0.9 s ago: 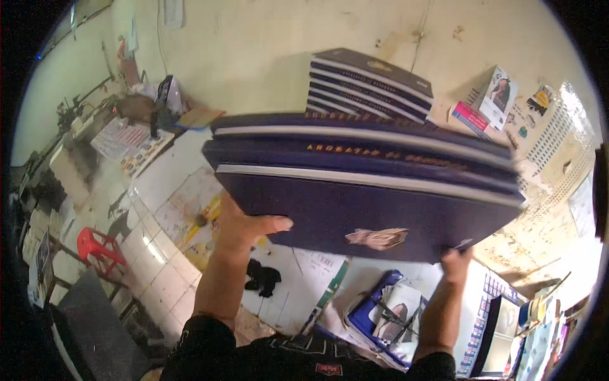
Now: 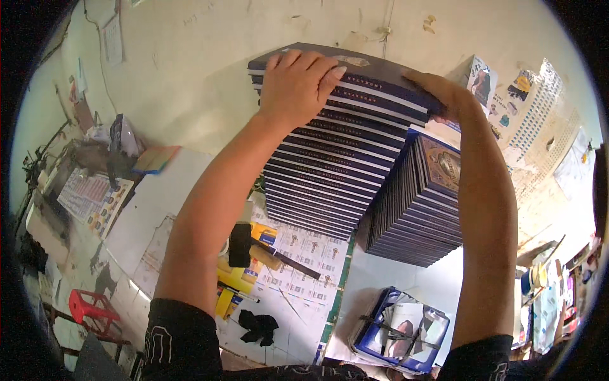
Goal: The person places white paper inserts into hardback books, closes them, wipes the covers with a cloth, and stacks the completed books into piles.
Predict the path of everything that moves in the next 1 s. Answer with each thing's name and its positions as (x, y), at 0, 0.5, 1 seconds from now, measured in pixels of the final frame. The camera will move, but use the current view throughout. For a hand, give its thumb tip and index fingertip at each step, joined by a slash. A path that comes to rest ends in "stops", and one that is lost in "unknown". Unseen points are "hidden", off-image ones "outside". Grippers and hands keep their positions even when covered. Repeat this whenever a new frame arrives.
bundle of dark blue hardback books: (350, 81) (371, 96) (367, 99)
left hand: (339, 70)/(331, 62) (354, 93)/(329, 62) (348, 108)/(336, 54)
right hand: (404, 62)/(409, 94) (413, 105)/(434, 69) (404, 121)/(404, 84)

